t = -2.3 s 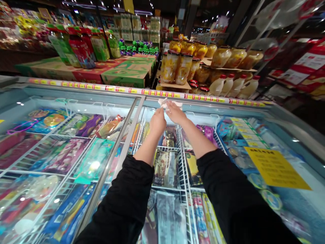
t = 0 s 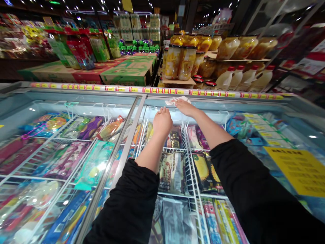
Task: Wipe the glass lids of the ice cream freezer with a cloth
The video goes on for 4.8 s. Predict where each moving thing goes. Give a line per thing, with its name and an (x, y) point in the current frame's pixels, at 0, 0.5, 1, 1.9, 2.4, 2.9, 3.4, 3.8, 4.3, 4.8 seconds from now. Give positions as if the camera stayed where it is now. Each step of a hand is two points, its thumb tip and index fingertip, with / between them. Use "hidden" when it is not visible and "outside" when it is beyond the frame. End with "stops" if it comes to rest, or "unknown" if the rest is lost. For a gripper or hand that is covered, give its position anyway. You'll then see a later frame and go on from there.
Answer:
white wiping cloth: (176, 101) (182, 103) (172, 101) (180, 105) (178, 110) (183, 111) (182, 113) (183, 112) (187, 108) (181, 110)
right hand: (174, 104)/(170, 101) (180, 106)/(177, 102) (170, 103)/(166, 101) (178, 106)/(174, 103) (182, 114)/(171, 110) (179, 116)/(175, 114) (184, 117)/(175, 115) (185, 115)/(176, 113) (186, 113)/(179, 109) (179, 115)/(173, 110)

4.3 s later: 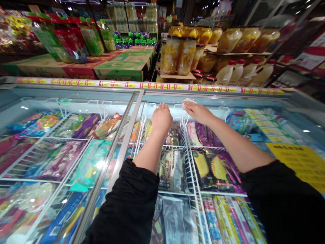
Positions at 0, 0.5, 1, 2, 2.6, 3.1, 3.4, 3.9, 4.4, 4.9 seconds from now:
white wiping cloth: (187, 104) (181, 106) (188, 111) (187, 127) (187, 132) (185, 137) (187, 136) (182, 140) (184, 143) (185, 169)
left hand: (165, 113)/(168, 107) (165, 113)/(167, 107) (165, 116)/(168, 109) (169, 152)/(167, 137) (168, 155)/(167, 138) (166, 155)/(168, 140) (165, 173)/(167, 154) (165, 177)/(168, 158) stops
right hand: (185, 109)/(178, 105) (178, 111)/(173, 106) (184, 115)/(179, 109) (186, 132)/(181, 123) (187, 137)/(180, 127) (182, 145)/(176, 134) (186, 142)/(180, 131) (181, 146)/(174, 133) (181, 153)/(173, 139) (183, 183)/(172, 162)

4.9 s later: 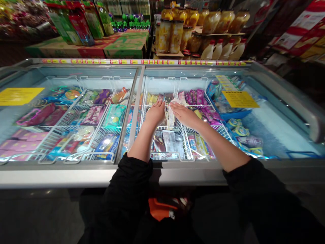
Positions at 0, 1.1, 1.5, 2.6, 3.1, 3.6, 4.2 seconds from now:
white wiping cloth: (174, 106) (177, 108) (178, 115) (182, 129) (179, 138) (188, 144) (184, 156)
left hand: (162, 110)/(164, 102) (162, 112)/(163, 103) (164, 120)/(167, 110) (161, 130)/(166, 117) (160, 132)/(166, 119) (160, 152)/(165, 139) (161, 152)/(166, 139)
right hand: (173, 112)/(166, 105) (176, 115)/(170, 108) (177, 121)/(170, 114) (180, 141)/(172, 130) (180, 150)/(170, 140) (188, 154)/(176, 145) (186, 169)/(172, 162)

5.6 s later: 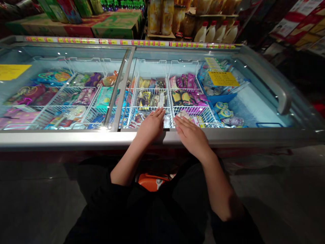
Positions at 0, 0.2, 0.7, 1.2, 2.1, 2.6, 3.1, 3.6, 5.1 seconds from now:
white wiping cloth: (180, 118) (181, 120) (178, 116) (176, 107) (173, 94) (172, 92) (171, 90) (169, 85) (173, 74)
left hand: (162, 119)/(166, 110) (162, 120)/(166, 112) (162, 121)/(166, 112) (161, 120)/(165, 112) (161, 121)/(165, 112) (163, 97)/(164, 89) (164, 100)/(165, 91) (163, 100)/(164, 91) (160, 85)/(162, 78)
right hand: (178, 128)/(172, 119) (179, 130)/(170, 123) (178, 126)/(168, 119) (176, 119)/(166, 113) (170, 104)/(163, 95) (169, 101)/(164, 92) (171, 96)/(165, 90) (169, 92)/(162, 86) (169, 79)/(166, 74)

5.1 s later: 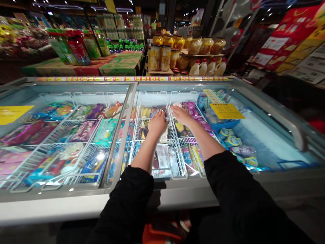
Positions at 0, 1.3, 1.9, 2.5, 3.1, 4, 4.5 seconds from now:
white wiping cloth: (176, 107) (173, 104) (175, 105) (176, 105) (177, 103) (173, 102) (173, 95)
left hand: (164, 120)/(166, 112) (165, 116)/(166, 110) (166, 115)/(166, 110) (168, 109)/(166, 103) stops
right hand: (173, 112)/(168, 107) (171, 110)/(165, 106) (173, 110)/(167, 106) (176, 109)/(171, 106) (176, 107)/(170, 103) (171, 106)/(166, 103) (169, 100)/(165, 97)

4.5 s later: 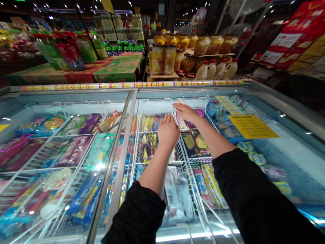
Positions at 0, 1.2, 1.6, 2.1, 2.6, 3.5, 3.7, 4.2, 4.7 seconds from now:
white wiping cloth: (179, 103) (177, 106) (179, 101) (178, 100) (178, 101) (183, 99) (176, 97) (177, 96) (180, 94)
left hand: (175, 125)/(172, 115) (171, 118)/(169, 111) (171, 117)/(168, 110) (171, 118)/(169, 110) (169, 117)/(169, 111) (169, 110)/(167, 104) stops
right hand: (175, 110)/(170, 106) (176, 111)/(171, 107) (173, 107)/(170, 103) (173, 105)/(169, 101) (174, 106)/(169, 102) (180, 105)/(175, 101) (172, 103)/(168, 99) (173, 101)/(170, 97) (176, 99)/(173, 96)

